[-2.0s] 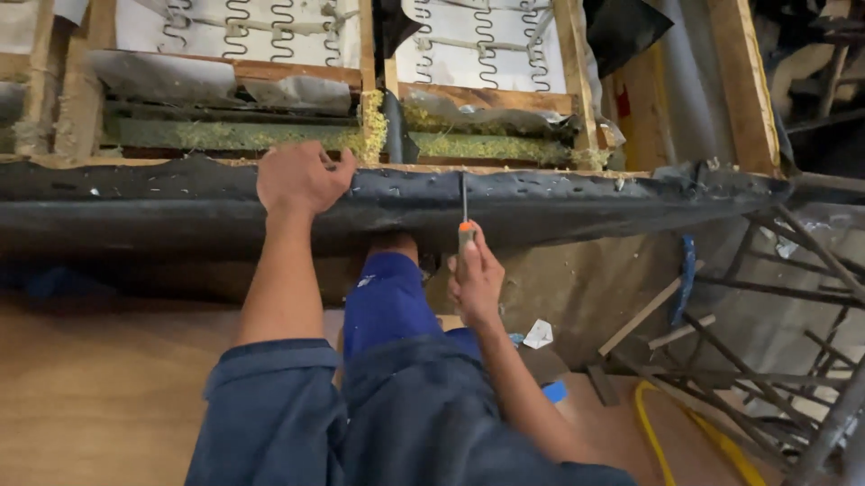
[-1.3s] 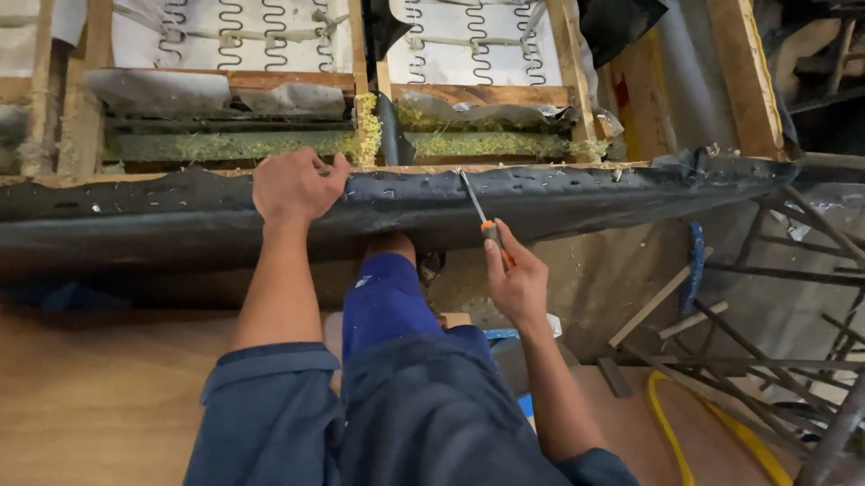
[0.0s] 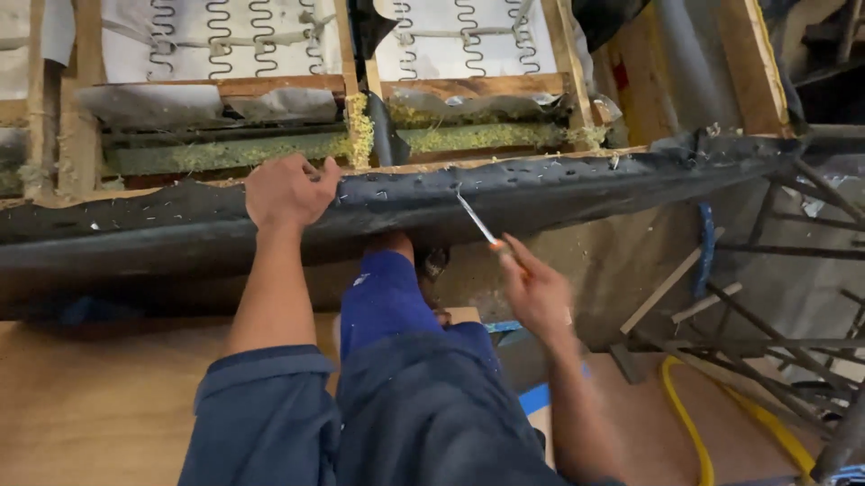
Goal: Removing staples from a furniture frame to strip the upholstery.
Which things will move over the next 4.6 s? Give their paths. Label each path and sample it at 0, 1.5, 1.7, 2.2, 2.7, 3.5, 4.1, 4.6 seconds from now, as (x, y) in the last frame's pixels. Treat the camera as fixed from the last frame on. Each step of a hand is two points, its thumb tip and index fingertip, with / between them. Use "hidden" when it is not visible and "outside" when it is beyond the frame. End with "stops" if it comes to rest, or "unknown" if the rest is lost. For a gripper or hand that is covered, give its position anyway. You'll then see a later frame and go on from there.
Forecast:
screwdriver with orange and grey handle: (496, 244) (488, 224) (479, 235) (491, 236) (499, 220) (522, 219) (508, 229) (496, 232)
right hand: (502, 260)/(503, 242) (494, 255)/(486, 221) (481, 249)/(485, 223) (494, 253)/(497, 228) (504, 239)/(498, 214) (529, 239)/(524, 213) (509, 244)/(510, 221) (513, 241)/(498, 250)

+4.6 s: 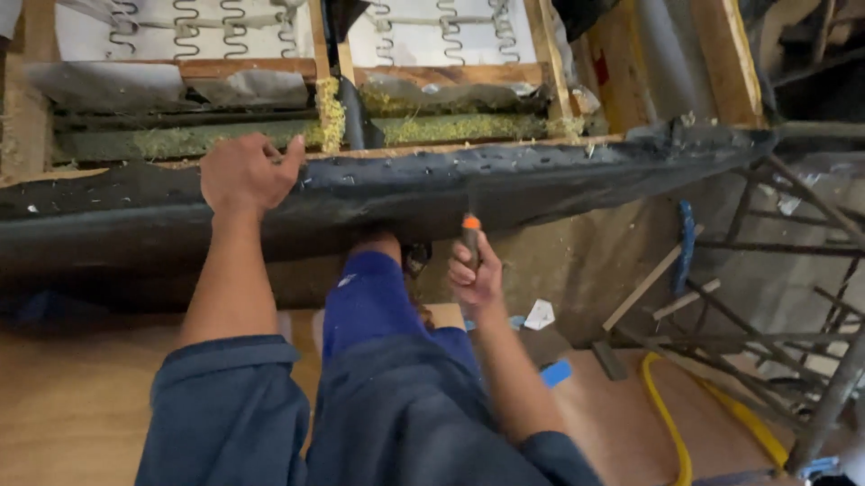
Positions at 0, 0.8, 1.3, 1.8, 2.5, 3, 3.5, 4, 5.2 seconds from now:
screwdriver with orange and grey handle: (470, 223) (490, 187) (476, 213) (508, 205) (517, 177) (522, 194) (506, 199) (519, 188) (494, 221)
right hand: (487, 232)/(472, 241) (497, 204)/(489, 183) (481, 230)/(482, 205) (510, 227)/(507, 210) (525, 194)/(512, 170) (523, 212)/(522, 188) (509, 220)/(510, 194) (517, 212)/(513, 186) (497, 240)/(504, 216)

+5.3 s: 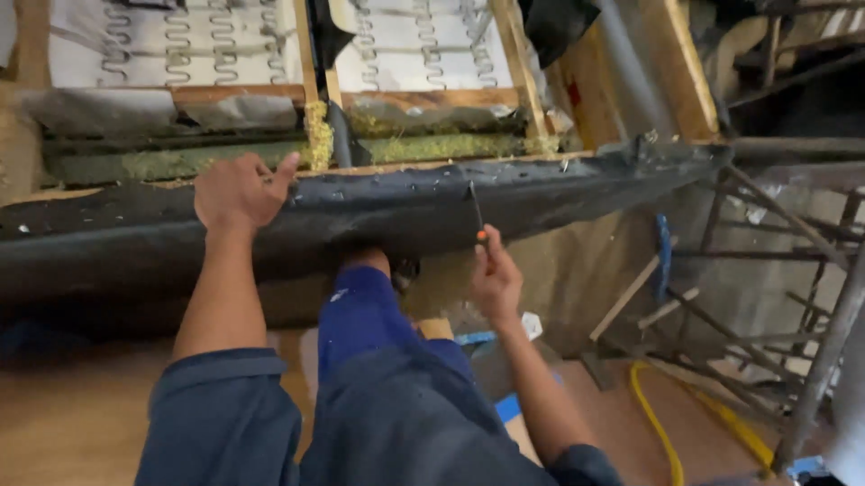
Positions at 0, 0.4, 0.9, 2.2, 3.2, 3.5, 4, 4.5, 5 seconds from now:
screwdriver with orange and grey handle: (481, 235) (487, 228) (466, 231) (491, 232) (521, 202) (522, 196) (503, 205) (491, 215) (534, 215)
right hand: (483, 249)/(489, 227) (486, 243)/(485, 250) (457, 232)/(458, 231) (499, 237)/(486, 246) (525, 214)/(525, 191) (526, 208)/(519, 187) (506, 227)/(504, 203) (492, 225)/(491, 207) (537, 229)/(536, 205)

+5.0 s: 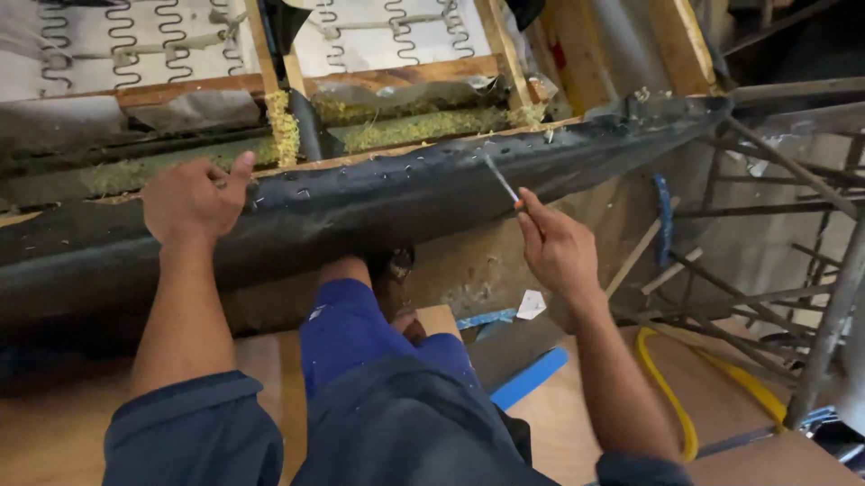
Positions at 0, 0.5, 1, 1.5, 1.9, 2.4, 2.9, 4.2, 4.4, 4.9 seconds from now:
screwdriver with orange and grey handle: (519, 204) (517, 179) (514, 195) (513, 203) (517, 188) (514, 167) (498, 194) (511, 176) (500, 201) (517, 200)
right hand: (523, 219)/(521, 193) (525, 188)/(519, 173) (518, 210)/(515, 190) (516, 209)/(511, 195) (520, 194)/(517, 175) (522, 181)/(520, 162) (497, 213)/(498, 195) (517, 210)/(514, 172) (502, 211)/(504, 190) (520, 213)/(520, 193)

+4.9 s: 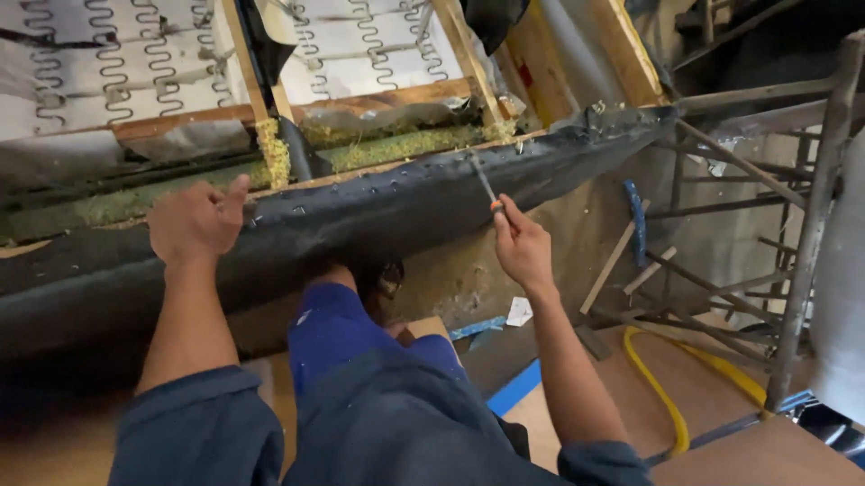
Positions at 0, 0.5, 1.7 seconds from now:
screwdriver with orange and grey handle: (496, 207) (486, 207) (510, 239)
right hand: (499, 218)/(498, 200) (488, 217)/(492, 202) (516, 235)/(518, 255)

